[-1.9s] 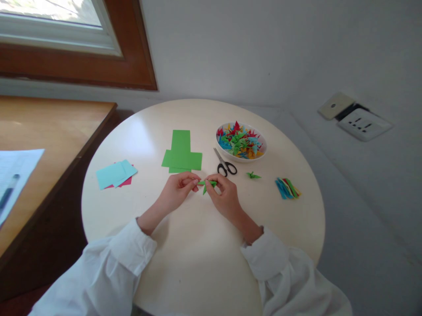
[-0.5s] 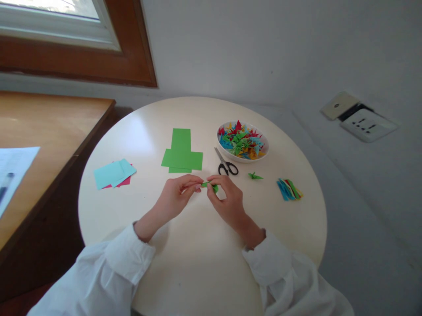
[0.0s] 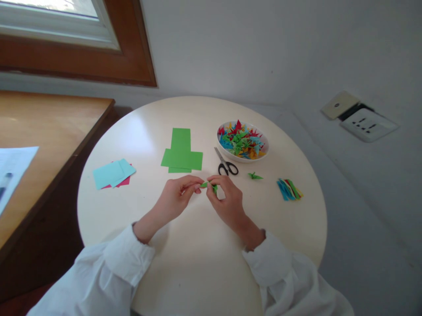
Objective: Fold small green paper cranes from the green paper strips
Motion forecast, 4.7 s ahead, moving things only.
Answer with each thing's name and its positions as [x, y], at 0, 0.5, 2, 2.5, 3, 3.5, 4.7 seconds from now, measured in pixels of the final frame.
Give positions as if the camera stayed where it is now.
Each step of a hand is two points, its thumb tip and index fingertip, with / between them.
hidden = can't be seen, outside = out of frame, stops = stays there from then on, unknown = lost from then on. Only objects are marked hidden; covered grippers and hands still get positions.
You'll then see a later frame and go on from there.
small green paper crane: [209, 186] [210, 187] [203, 183] [197, 182] [195, 184] stops
left hand: [199, 185]/[205, 185] [204, 187]/[205, 186] [197, 186]/[198, 182] [197, 183]/[198, 174] [199, 185]/[201, 183] [199, 184]/[198, 185] [201, 185]/[196, 185]

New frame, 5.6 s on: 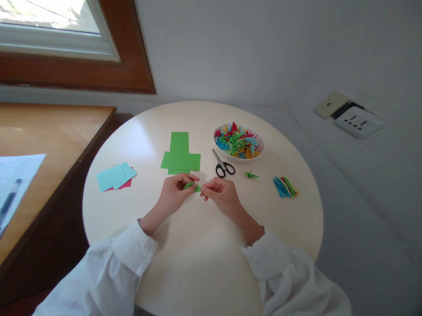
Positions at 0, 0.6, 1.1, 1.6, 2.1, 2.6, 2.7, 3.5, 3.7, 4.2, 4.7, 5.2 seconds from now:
small green paper crane: [193, 186] [192, 185] [192, 185] [193, 186] [198, 185] [196, 187] [196, 188] [204, 180] [202, 181] [201, 184] [206, 177] [199, 179]
left hand: [197, 186]/[193, 189] [197, 185]/[193, 187] [197, 185]/[193, 187] [200, 186]/[196, 185] [200, 184]/[200, 177] [200, 181]/[200, 182] [200, 181]/[202, 184] [198, 185]/[200, 180] [197, 184]/[198, 183] [194, 186]/[198, 186] [195, 181]/[194, 182] [195, 180]/[193, 180]
right hand: [200, 189]/[204, 192] [200, 187]/[204, 184] [199, 186]/[202, 182] [199, 187]/[202, 185] [200, 185]/[205, 184] [199, 190]/[196, 187] [198, 190]/[197, 189] [206, 182]/[207, 183] [204, 184]/[205, 185] [203, 185]/[204, 187] [206, 180]/[208, 180] [202, 183]/[199, 184]

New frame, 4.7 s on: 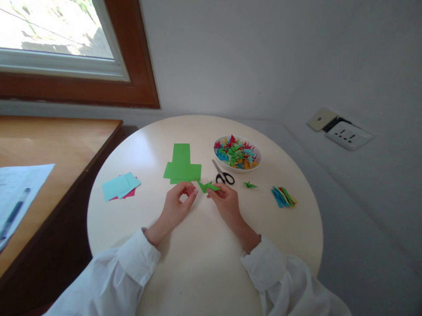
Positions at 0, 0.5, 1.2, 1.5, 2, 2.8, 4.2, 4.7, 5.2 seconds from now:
small green paper crane: [206, 187] [200, 188] [199, 199] [197, 202] [198, 197] [201, 199] [207, 200] stops
left hand: [196, 191]/[195, 192] [196, 190]/[194, 190] [199, 194]/[198, 194] [200, 197]/[199, 195] [193, 193]/[197, 184] [202, 197]/[198, 199] [199, 200]/[199, 201] [202, 198]/[196, 198] [203, 195]/[195, 195]
right hand: [207, 190]/[209, 190] [203, 193]/[201, 194] [206, 197]/[200, 186] [202, 198]/[198, 198] [205, 196]/[199, 198] [202, 200]/[203, 202] [205, 199]/[205, 200] stops

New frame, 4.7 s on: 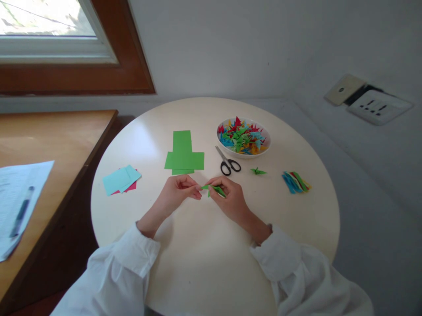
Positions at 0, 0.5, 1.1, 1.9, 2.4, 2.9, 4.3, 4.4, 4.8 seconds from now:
small green paper crane: [212, 189] [212, 188] [212, 191] [213, 190] [213, 189] [212, 190] [203, 182] [203, 181] [199, 185]
left hand: [205, 188]/[199, 189] [207, 185]/[198, 186] [208, 191]/[202, 192] [209, 190]/[202, 188] [209, 190]/[203, 189] [210, 193]/[203, 190] [203, 187]/[199, 179] [201, 186]/[199, 179] [204, 188]/[203, 179]

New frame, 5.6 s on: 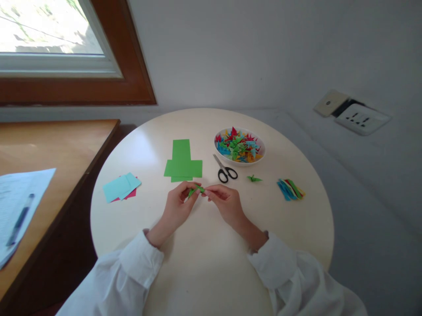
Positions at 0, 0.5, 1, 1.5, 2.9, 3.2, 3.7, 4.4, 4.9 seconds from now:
left hand: [201, 190]/[199, 191] [200, 190]/[199, 191] [199, 191]/[199, 193] [199, 192]/[197, 195] [198, 191]/[197, 189] [198, 191]/[196, 190] [201, 192]/[199, 190] [201, 197]/[207, 185] [202, 192]/[207, 183]

